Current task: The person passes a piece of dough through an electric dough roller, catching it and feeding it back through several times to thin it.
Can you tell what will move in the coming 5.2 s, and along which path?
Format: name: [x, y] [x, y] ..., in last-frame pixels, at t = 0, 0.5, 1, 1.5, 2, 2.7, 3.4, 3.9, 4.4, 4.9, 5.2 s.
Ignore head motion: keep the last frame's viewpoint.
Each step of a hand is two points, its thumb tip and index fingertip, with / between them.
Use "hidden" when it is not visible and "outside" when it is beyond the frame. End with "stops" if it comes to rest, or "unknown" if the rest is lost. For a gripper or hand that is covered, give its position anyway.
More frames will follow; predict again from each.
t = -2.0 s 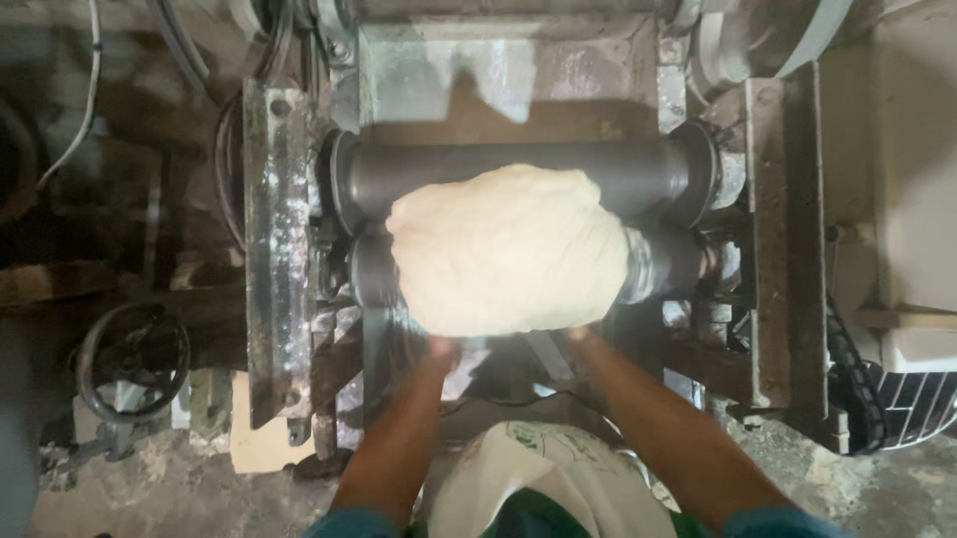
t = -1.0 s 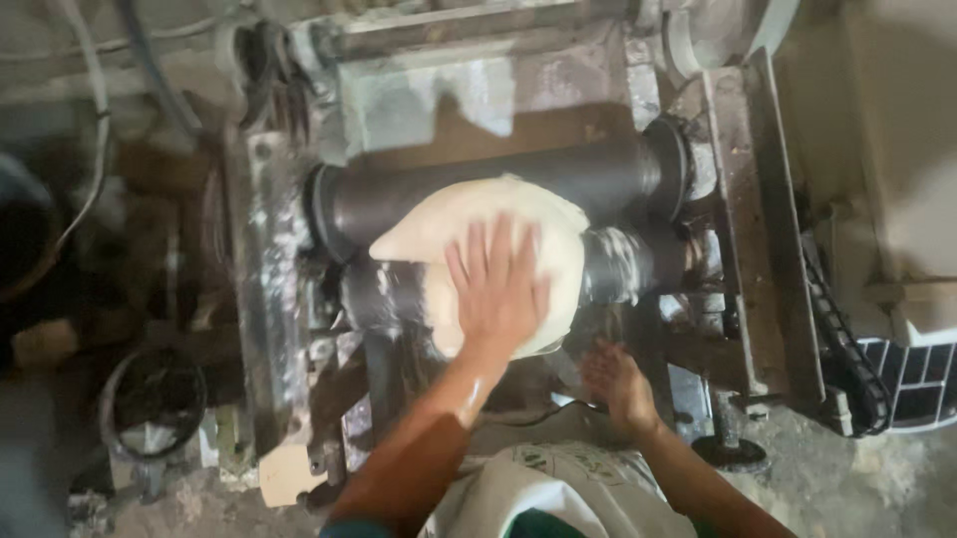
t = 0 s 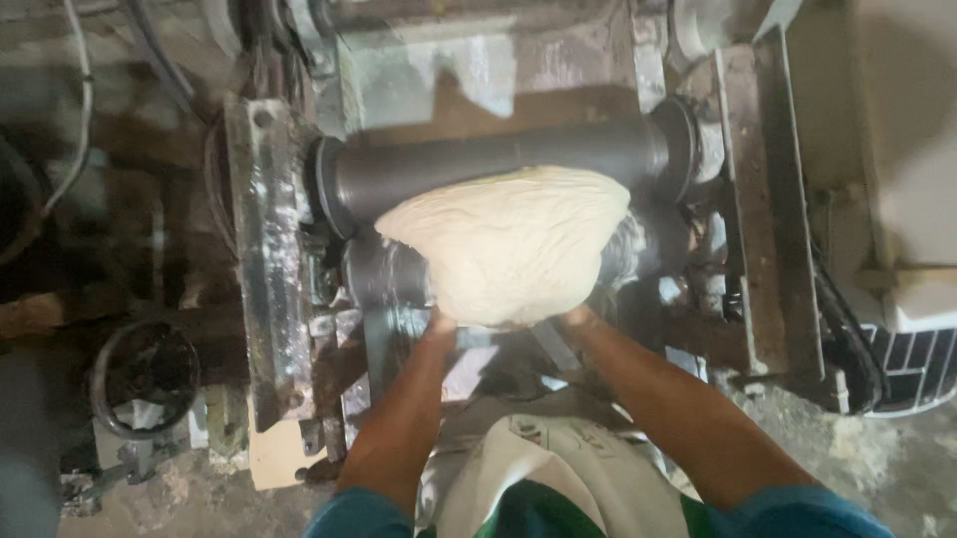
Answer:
large piece of pale dough: [508, 244] [510, 261] [516, 229] [508, 242] [509, 263] [520, 270] [515, 268] [503, 260] [497, 252] [498, 259] [493, 240]
left hand: [477, 304]/[465, 276] [445, 315]/[465, 288] [550, 202]/[534, 153] [448, 243]/[468, 259] [466, 278]/[483, 271] [392, 261]/[396, 254] [467, 293]/[476, 289] [434, 291]/[460, 282] [430, 342]/[431, 326] [477, 274]/[486, 265] [477, 290]/[489, 278]
right hand: [551, 268]/[530, 266] [614, 299]/[580, 279] [642, 320]/[615, 312] [604, 311]/[587, 314] [542, 265]/[524, 269] [571, 258]/[557, 266] [537, 278]/[519, 286] [580, 305]/[550, 289] [626, 301]/[622, 299] [523, 273]/[514, 270] [525, 283]/[511, 275]

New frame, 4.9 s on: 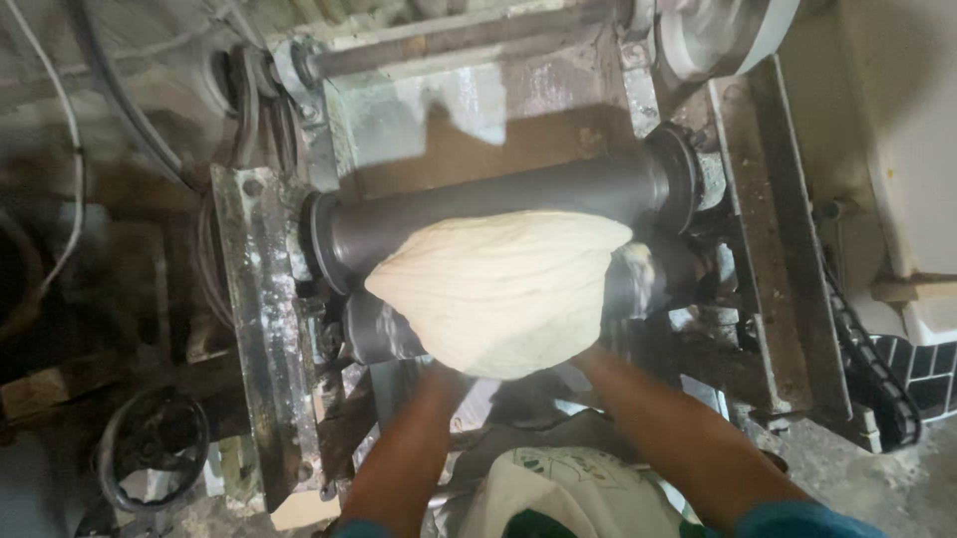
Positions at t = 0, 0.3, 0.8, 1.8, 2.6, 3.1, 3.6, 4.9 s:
large piece of pale dough: [501, 287] [495, 271] [503, 280] [489, 291] [511, 295] [516, 268] [498, 289] [506, 285]
left hand: [482, 306]/[490, 295] [482, 326]/[493, 310] [562, 363]/[554, 319] [490, 341]/[511, 350] [532, 418]/[496, 363] [510, 174]/[467, 134] [501, 387]/[519, 420] [561, 331]/[541, 272]
right hand: [528, 299]/[518, 295] [531, 312]/[515, 303] [613, 334]/[588, 333] [543, 319]/[534, 330] [650, 338]/[606, 327] [613, 328]/[597, 328] [594, 348]/[583, 348] [621, 325]/[603, 323]

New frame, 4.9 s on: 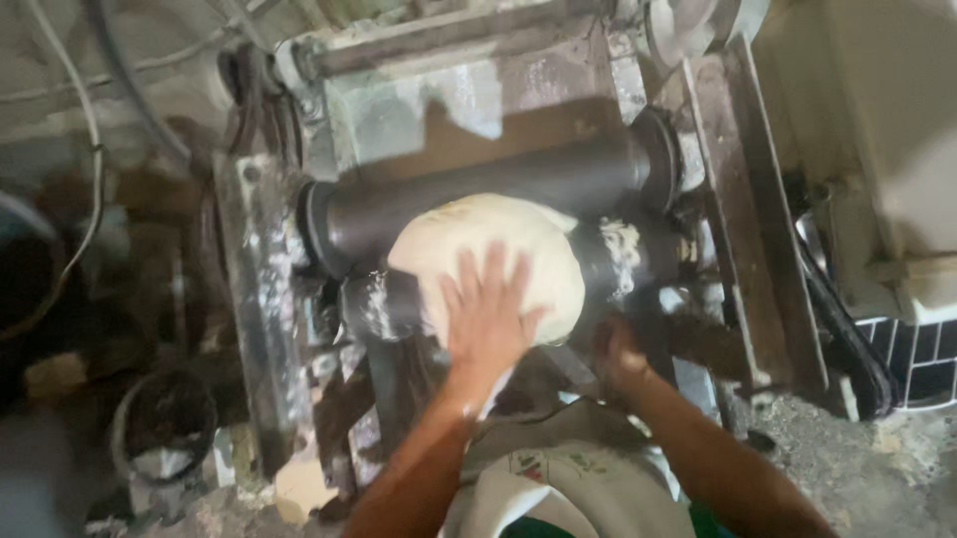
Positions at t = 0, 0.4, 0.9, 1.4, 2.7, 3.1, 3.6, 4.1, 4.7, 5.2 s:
large piece of pale dough: [490, 266] [509, 266] [494, 282] [495, 274] [500, 277] [529, 286] [530, 281] [505, 276] [495, 283] [506, 265]
left hand: [545, 311]/[524, 253] [462, 134]/[443, 111] [484, 338]/[503, 348] [463, 323]/[476, 302] [486, 379]/[506, 395] [407, 302]/[423, 304] [432, 304]/[443, 305] [455, 324]/[476, 318] [428, 379]/[398, 356] [459, 292]/[465, 281]
right hand: [615, 317]/[598, 315] [609, 302]/[594, 300] [551, 334]/[540, 336] [570, 306]/[541, 297] [592, 340]/[579, 343] [561, 272]/[551, 278] [552, 292]/[546, 297] [560, 308]/[548, 302] [624, 322]/[618, 328] [526, 285]/[524, 286]

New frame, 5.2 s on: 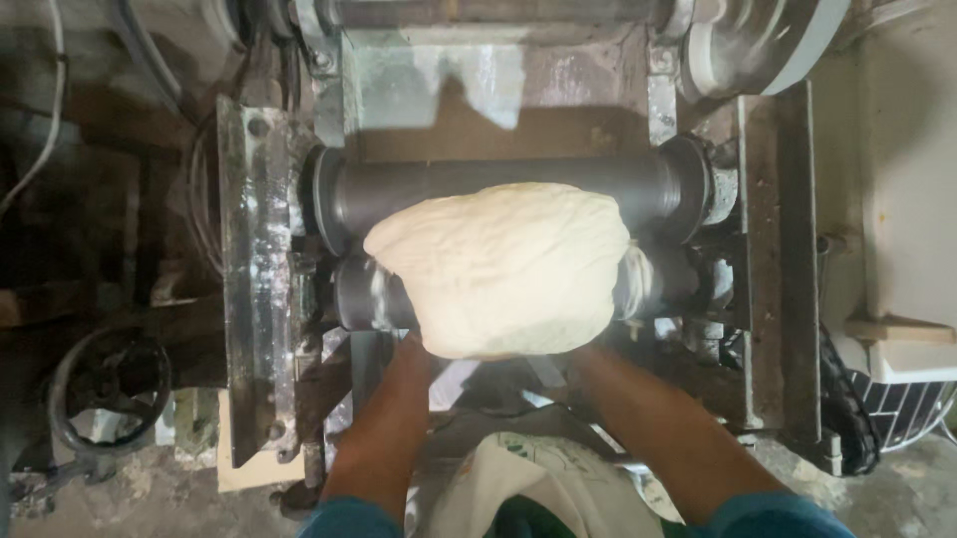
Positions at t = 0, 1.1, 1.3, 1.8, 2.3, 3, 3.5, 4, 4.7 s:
large piece of pale dough: [505, 267] [501, 280] [517, 266] [500, 275] [479, 285] [516, 293] [525, 278] [496, 266] [533, 295]
left hand: [456, 288]/[461, 277] [537, 363]/[523, 310] [557, 238]/[534, 172] [496, 352]/[508, 365] [423, 313]/[437, 321] [487, 392]/[476, 347] [567, 189]/[540, 134] [489, 378]/[489, 391] [424, 306]/[436, 316]
right hand: [523, 290]/[518, 290] [602, 338]/[591, 320] [607, 320]/[593, 318] [613, 325]/[602, 321] [554, 311]/[545, 305] [603, 352]/[585, 340] [597, 351]/[588, 346] [582, 349]/[577, 353] [561, 282]/[555, 293]

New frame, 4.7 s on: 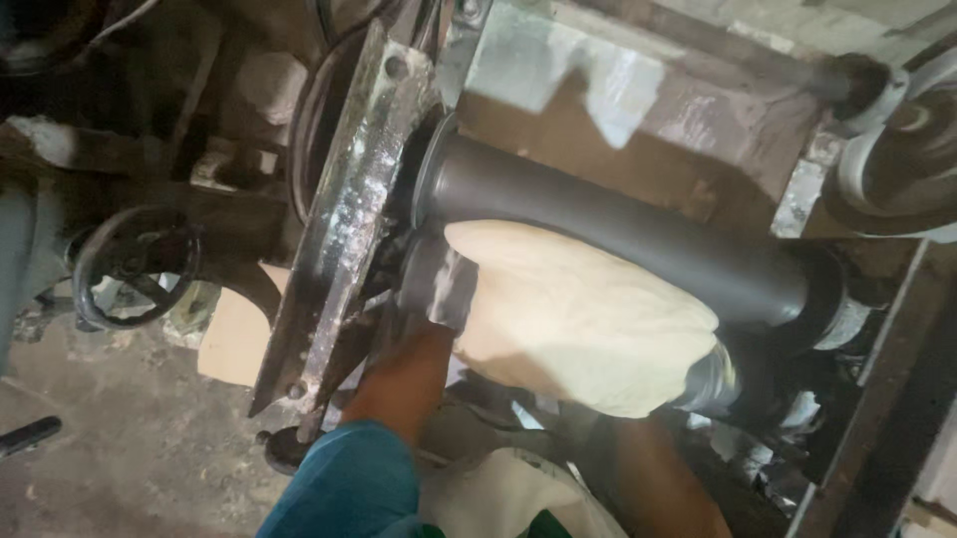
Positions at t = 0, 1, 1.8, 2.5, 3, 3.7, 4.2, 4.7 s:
large piece of pale dough: [576, 314] [594, 308] [566, 289] [609, 338] [619, 328] [559, 284] [572, 283] [583, 344]
left hand: [462, 280]/[469, 293] [519, 329]/[517, 318] [494, 312]/[502, 297] [551, 438]/[546, 364] [699, 264]/[690, 200] [502, 338]/[518, 340] [522, 309]/[537, 284] [519, 388]/[525, 332]
right hand: [610, 313]/[598, 320] [632, 361]/[610, 358] [612, 336]/[593, 320] [654, 432]/[639, 378] [643, 424]/[623, 400] [582, 348]/[567, 336] [610, 338]/[588, 311] [689, 437]/[629, 375]

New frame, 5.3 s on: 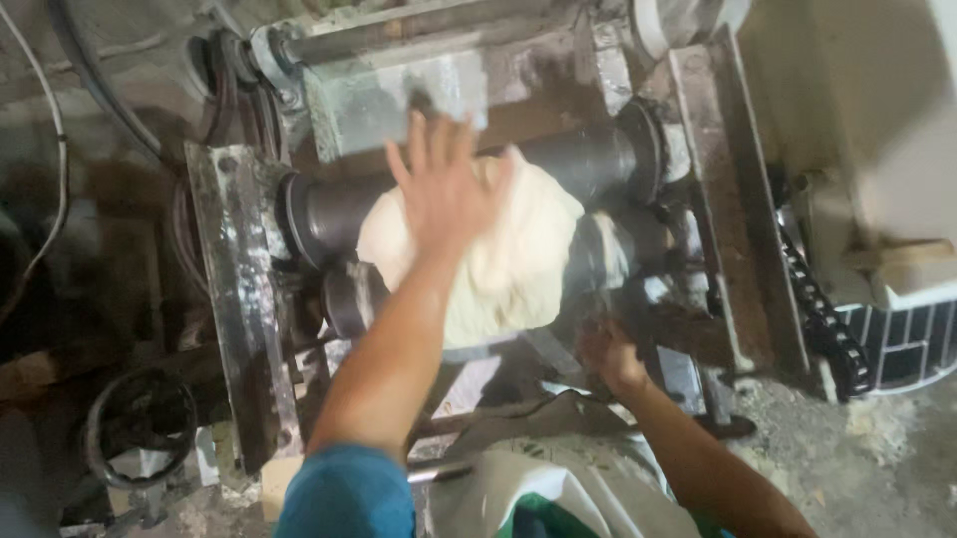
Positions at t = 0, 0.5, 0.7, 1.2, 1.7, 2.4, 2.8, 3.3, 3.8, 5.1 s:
large piece of pale dough: [476, 250] [475, 264] [477, 274] [477, 259] [463, 270] [487, 262] [488, 274] [490, 261] [474, 267] [498, 287]
left hand: [504, 158]/[467, 114] [491, 355]/[504, 349] [460, 333]/[469, 331] [451, 295]/[462, 275] [498, 368]/[465, 322] [441, 134]/[440, 119] [437, 353]/[464, 365] [466, 306]/[477, 291] [526, 358]/[508, 311] [449, 307]/[463, 304]
right hand: [620, 318]/[592, 312] [584, 329]/[572, 334] [545, 313]/[535, 317] [506, 280]/[493, 271] [607, 310]/[565, 291] [607, 308]/[590, 298] [554, 310]/[543, 314] [524, 283]/[507, 274] [633, 321]/[578, 310] [541, 270]/[522, 279]

